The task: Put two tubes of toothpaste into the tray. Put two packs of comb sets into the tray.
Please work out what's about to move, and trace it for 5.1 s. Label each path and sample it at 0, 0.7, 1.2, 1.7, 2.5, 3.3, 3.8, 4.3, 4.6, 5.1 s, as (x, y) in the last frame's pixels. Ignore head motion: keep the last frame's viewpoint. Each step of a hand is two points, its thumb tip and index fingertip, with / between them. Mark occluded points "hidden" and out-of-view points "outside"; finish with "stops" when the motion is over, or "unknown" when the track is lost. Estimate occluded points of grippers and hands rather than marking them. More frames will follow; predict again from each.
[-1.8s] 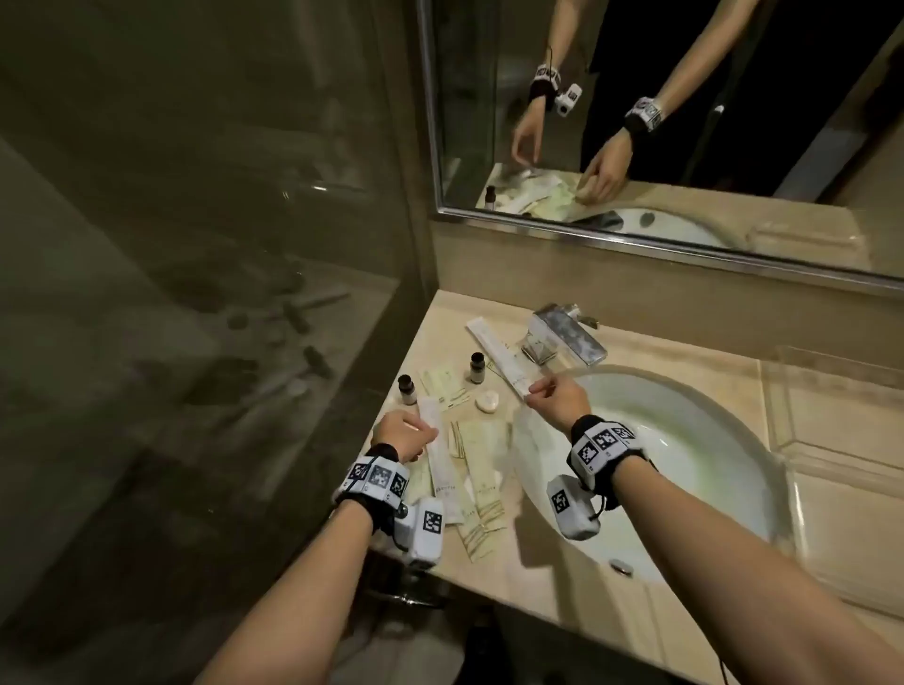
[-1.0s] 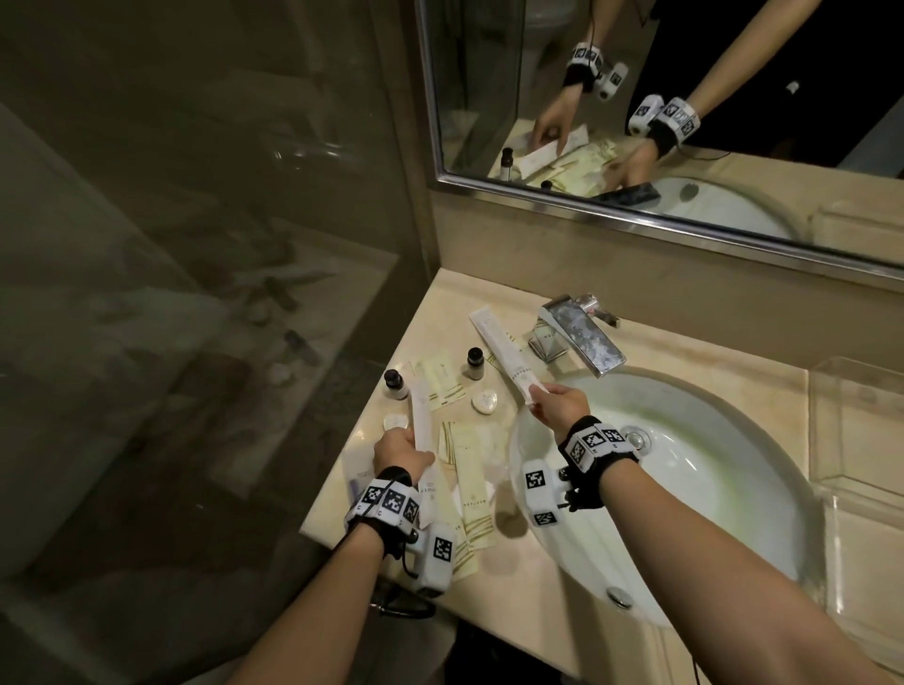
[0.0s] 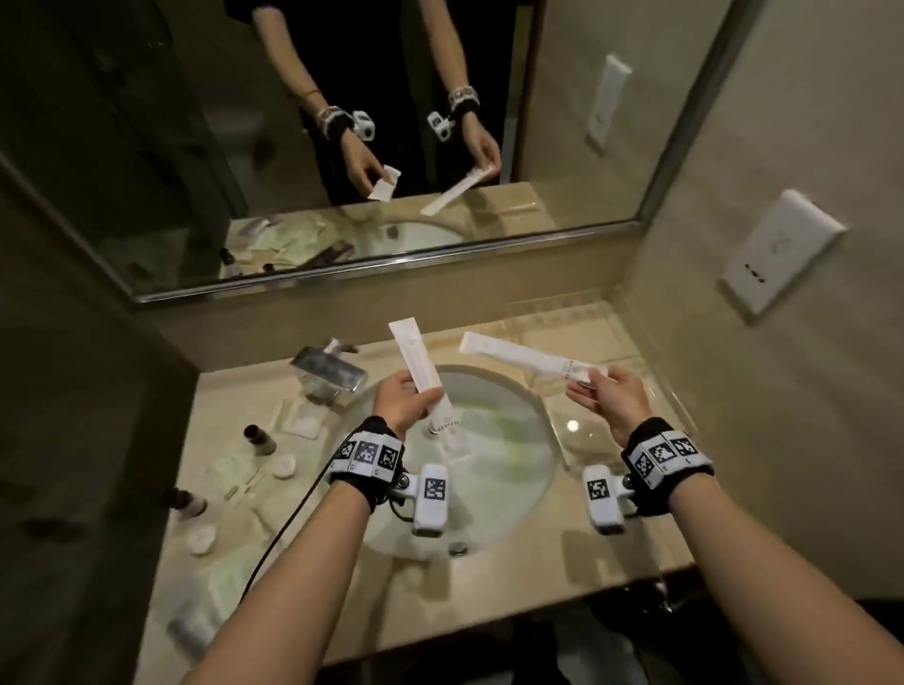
long white toothpaste packet: (531, 359) (614, 425) (612, 429) (624, 440) hidden hidden hidden hidden hidden hidden
long white toothpaste packet: (428, 384) (545, 409) (547, 409) (554, 406) (613, 438) (621, 441) (613, 443) stops
left hand: (440, 395)/(426, 382) (557, 415)/(538, 409) (557, 409)/(543, 406) (562, 403)/(549, 400) (584, 425)/(578, 413) (574, 442)/(583, 438) (552, 425)/(552, 426) (382, 502)/(380, 501) (287, 567)/(287, 566) (186, 613)/(189, 609)
right hand: (592, 375)/(595, 372) (655, 413)/(667, 410) (614, 426)/(606, 422) (625, 429)/(621, 429) (647, 429)/(638, 426) (662, 425)/(645, 422) (607, 402)/(601, 394) (441, 436)/(430, 432) (359, 480)/(346, 476) (274, 524)/(269, 514)

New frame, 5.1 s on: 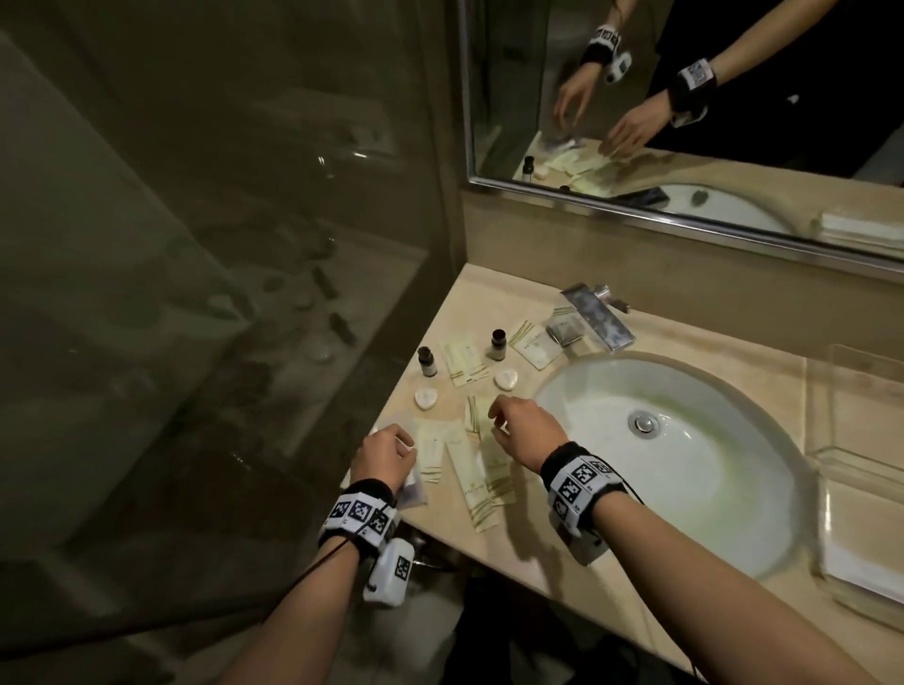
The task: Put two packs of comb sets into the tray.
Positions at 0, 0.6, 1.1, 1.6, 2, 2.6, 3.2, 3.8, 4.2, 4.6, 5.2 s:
long pale yellow comb packet: (489, 446) (490, 438) (498, 443) (547, 411) (749, 445) outside (891, 517) (900, 515) outside outside hidden
long pale yellow comb packet: (472, 482) (471, 476) (472, 467) (498, 419) (670, 422) (835, 486) (801, 487) (813, 488) (857, 482) outside outside
left hand: (411, 450)/(413, 448) (471, 469)/(439, 431) (480, 471)/(446, 444) (503, 416)/(494, 408) (679, 424)/(666, 407) (852, 483)/(828, 465) (817, 484)/(789, 469) (823, 477)/(805, 472) (857, 470)/(850, 468) (875, 478)/(848, 461) (874, 517)/(879, 511)
right hand: (495, 426)/(493, 415) (485, 457)/(503, 448) (500, 451)/(508, 446) (547, 417)/(556, 415) (750, 454)/(755, 451) outside outside outside outside outside outside

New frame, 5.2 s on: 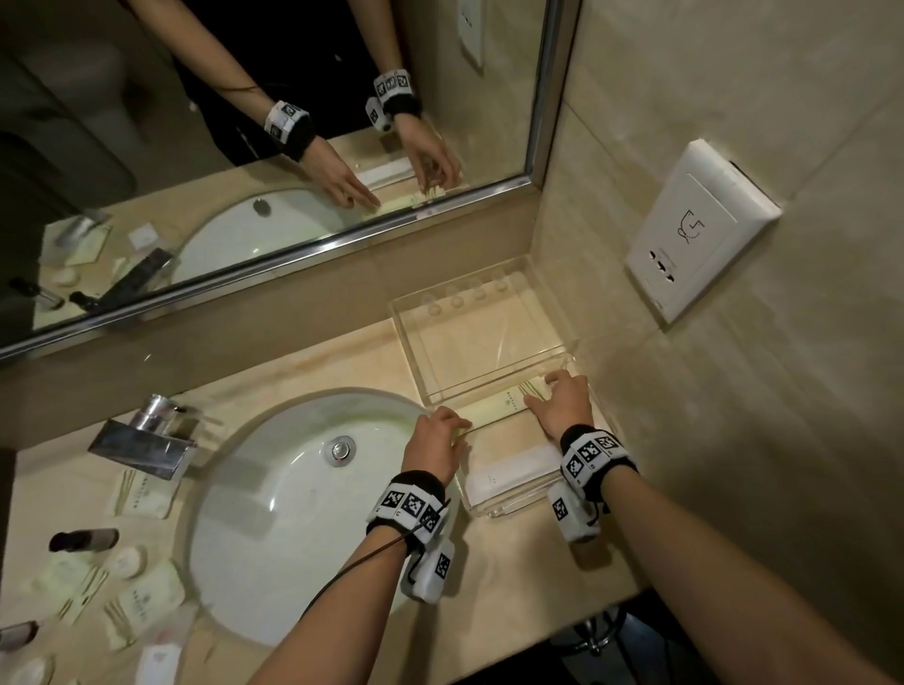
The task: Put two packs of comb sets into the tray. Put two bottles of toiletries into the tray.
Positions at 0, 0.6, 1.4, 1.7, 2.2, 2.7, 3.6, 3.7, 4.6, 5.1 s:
small black-capped bottle: (16, 637) (16, 637) (16, 637) (16, 637) (16, 637) outside (142, 474) (208, 451) (472, 404) (499, 414)
small black-capped bottle: (85, 540) (85, 540) (85, 540) (85, 540) (85, 540) (89, 532) (202, 440) (262, 427) (527, 399) (559, 403)
left hand: (466, 437)/(471, 424) (454, 437)/(459, 423) (241, 554)/(237, 556) (135, 667)/(127, 671) outside outside (122, 487)/(126, 459) (193, 461)/(194, 439) (489, 435)/(466, 398) (510, 436)/(491, 407)
right hand: (527, 399)/(546, 385) (534, 397)/(541, 387) (286, 464)/(284, 457) (174, 563)/(175, 557) (63, 600)/(67, 585) (69, 564)/(74, 533) (178, 451)/(190, 420) (241, 448)/(253, 409) (519, 413)/(533, 402) (555, 413)/(571, 402)

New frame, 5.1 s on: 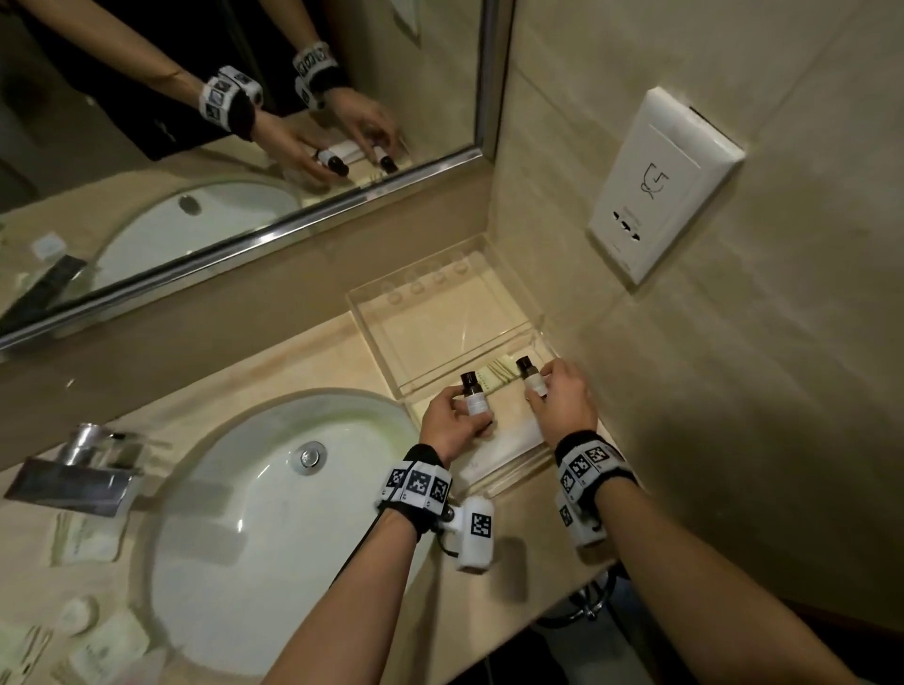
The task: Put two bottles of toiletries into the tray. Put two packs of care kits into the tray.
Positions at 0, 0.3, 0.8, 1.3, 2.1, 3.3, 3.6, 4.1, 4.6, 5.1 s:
small black-capped bottle: (475, 397) (496, 389) (523, 387) (532, 381) stops
left hand: (489, 418)/(465, 391) (509, 400)/(487, 382) (533, 395)/(511, 389) (539, 399)/(523, 384) (556, 384)/(517, 373) (556, 396)/(529, 356) (545, 398)/(521, 355) (261, 550)/(248, 545) outside outside
right hand: (530, 389)/(545, 376) (538, 382)/(548, 374) (549, 384)/(553, 372) (555, 390)/(556, 375) (565, 394)/(559, 375) (566, 396)/(557, 368) (559, 384)/(552, 367) (302, 474)/(297, 470) outside outside

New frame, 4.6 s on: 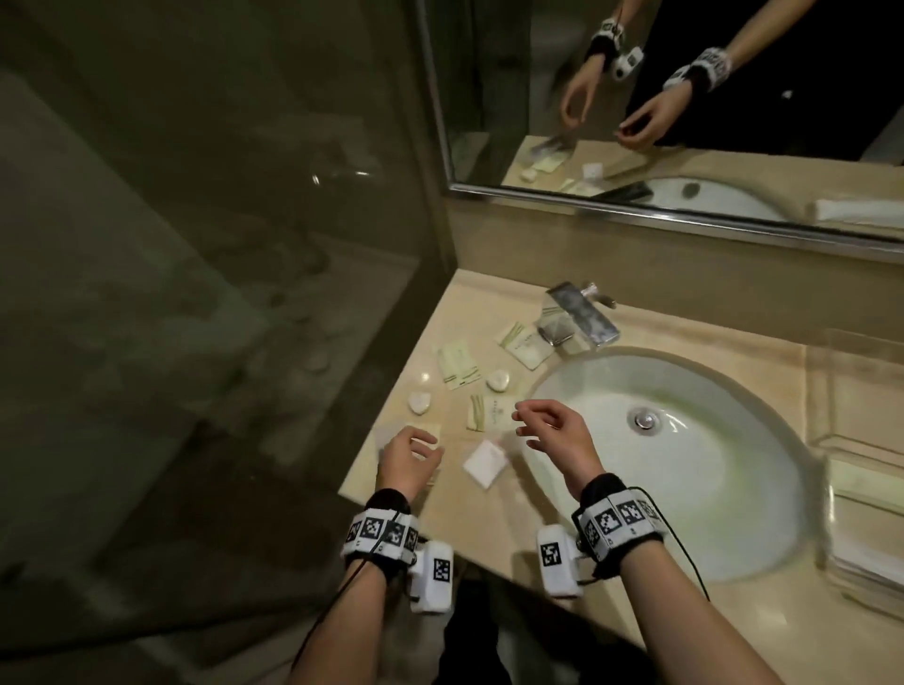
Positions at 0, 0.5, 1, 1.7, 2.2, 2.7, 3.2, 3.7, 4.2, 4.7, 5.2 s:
translucent care kit with blue item: (387, 438) (398, 472) (394, 464) (457, 413) (667, 430) (882, 510) outside outside hidden hidden hidden
translucent care kit with white pad: (487, 462) (487, 462) (486, 462) (522, 426) (753, 479) outside outside outside outside stops
left hand: (442, 451)/(434, 445) (397, 469)/(367, 453) (399, 463)/(380, 455) (456, 402)/(450, 392) (682, 445)/(671, 416) outside/(895, 495) (886, 533)/(898, 506) (901, 505)/(900, 502) outside outside/(900, 505) outside/(902, 507)
right hand: (522, 408)/(520, 410) (445, 434)/(448, 433) (481, 460)/(517, 430) (534, 407)/(550, 404) (779, 454)/(779, 446) outside outside outside outside outside outside

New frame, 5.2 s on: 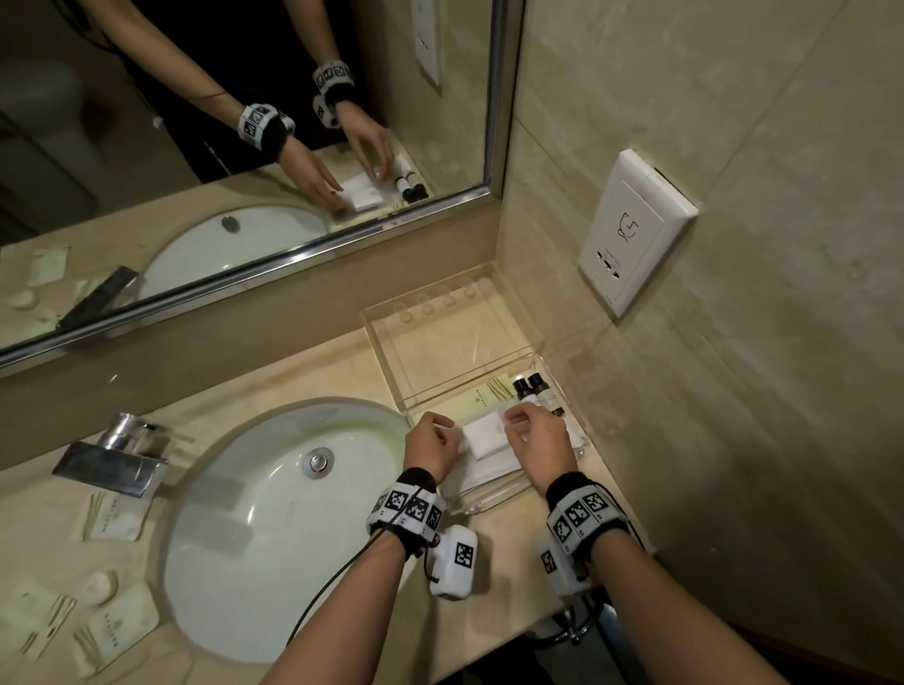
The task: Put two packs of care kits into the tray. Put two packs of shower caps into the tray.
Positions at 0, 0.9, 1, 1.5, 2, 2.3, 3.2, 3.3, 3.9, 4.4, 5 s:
pale yellow shower cap packet: (116, 627) (116, 627) (116, 627) (98, 636) (130, 616) (137, 621) (459, 409) (463, 410) (452, 417) hidden hidden
pale yellow shower cap packet: outside outside outside outside outside outside (340, 486) (359, 475) (376, 459) (454, 415) (459, 416)
left hand: (455, 431)/(452, 428) outside outside outside outside outside (325, 487)/(309, 468) (343, 478)/(329, 458) (359, 462)/(349, 451) (418, 424)/(410, 406) (446, 449)/(440, 420)
right hand: (510, 428)/(507, 418) (112, 632)/(101, 628) (79, 661)/(67, 658) (70, 679)/(74, 651) (96, 660)/(110, 603) (105, 668)/(119, 626) (462, 416)/(483, 399) (472, 413)/(489, 398) (458, 415)/(483, 399) (470, 402)/(483, 392) (471, 413)/(479, 410)

